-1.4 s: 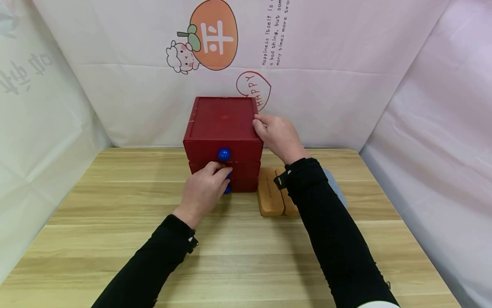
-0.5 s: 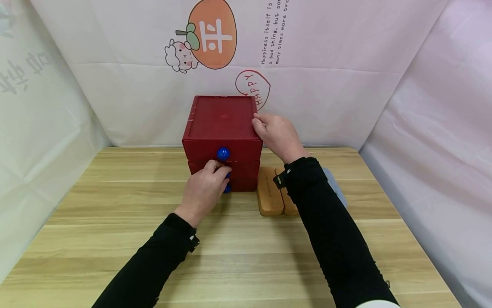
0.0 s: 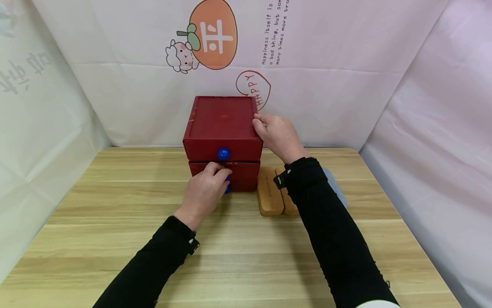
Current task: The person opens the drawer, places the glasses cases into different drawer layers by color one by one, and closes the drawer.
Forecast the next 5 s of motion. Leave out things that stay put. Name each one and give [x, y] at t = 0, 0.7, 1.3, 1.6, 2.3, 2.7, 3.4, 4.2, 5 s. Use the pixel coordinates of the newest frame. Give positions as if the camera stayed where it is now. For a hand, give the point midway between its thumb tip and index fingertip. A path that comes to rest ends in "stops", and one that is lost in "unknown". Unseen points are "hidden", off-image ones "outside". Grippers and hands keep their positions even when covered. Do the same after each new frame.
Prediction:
left hand: [234, 178] [234, 180] [234, 182] [234, 182] [235, 184] [234, 185] [234, 187] stops

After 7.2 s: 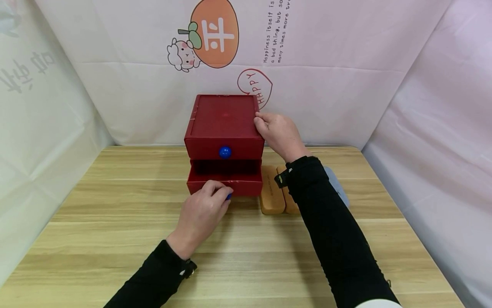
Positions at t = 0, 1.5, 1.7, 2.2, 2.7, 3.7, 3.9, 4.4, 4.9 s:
red drawer with blue knob: [226, 178] [225, 181] [225, 181] [225, 183] [224, 185] [224, 188] stops
left hand: [235, 196] [234, 202] [234, 203] [234, 205] [233, 208] [234, 215] [234, 216] [233, 219] [233, 222]

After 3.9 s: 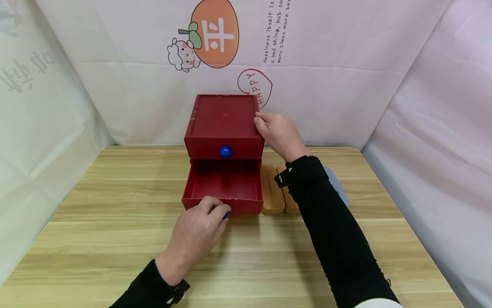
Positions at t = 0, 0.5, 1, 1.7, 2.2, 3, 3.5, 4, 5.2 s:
left hand: [234, 216] [233, 219] [233, 221] [233, 224] [227, 210] [191, 131] [196, 122] [199, 126] [199, 127]

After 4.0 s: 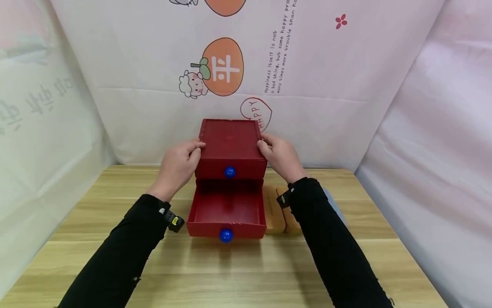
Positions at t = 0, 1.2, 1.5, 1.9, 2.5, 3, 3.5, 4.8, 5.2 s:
tan glasses case: [273, 210] [273, 210] [273, 210] [270, 199] [270, 198] [270, 198] [270, 198] [270, 204] [271, 205]
right hand: [265, 138] [273, 202] [273, 215] [276, 215] [275, 217] [276, 217] [275, 217] [277, 214] [275, 212]

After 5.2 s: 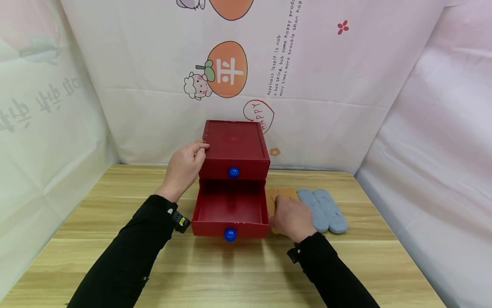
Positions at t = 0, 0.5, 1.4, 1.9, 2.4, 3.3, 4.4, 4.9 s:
tan glasses case: [273, 205] [281, 198] [298, 182] [280, 193] [260, 203] [247, 199] [237, 192] [236, 192]
right hand: [277, 212] [288, 197] [304, 183] [288, 195] [269, 204] [257, 200] [247, 200] [245, 200]

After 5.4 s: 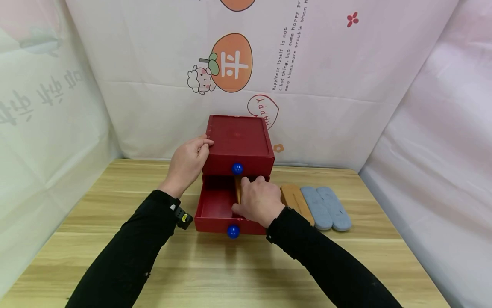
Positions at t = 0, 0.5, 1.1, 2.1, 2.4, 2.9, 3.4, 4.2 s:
tan glasses case: [239, 189] [241, 187] [249, 180] [252, 182] [252, 181] [256, 197] stops
right hand: [246, 200] [242, 198] [246, 201] [240, 206] [240, 203] [258, 188] [288, 171] [303, 169]

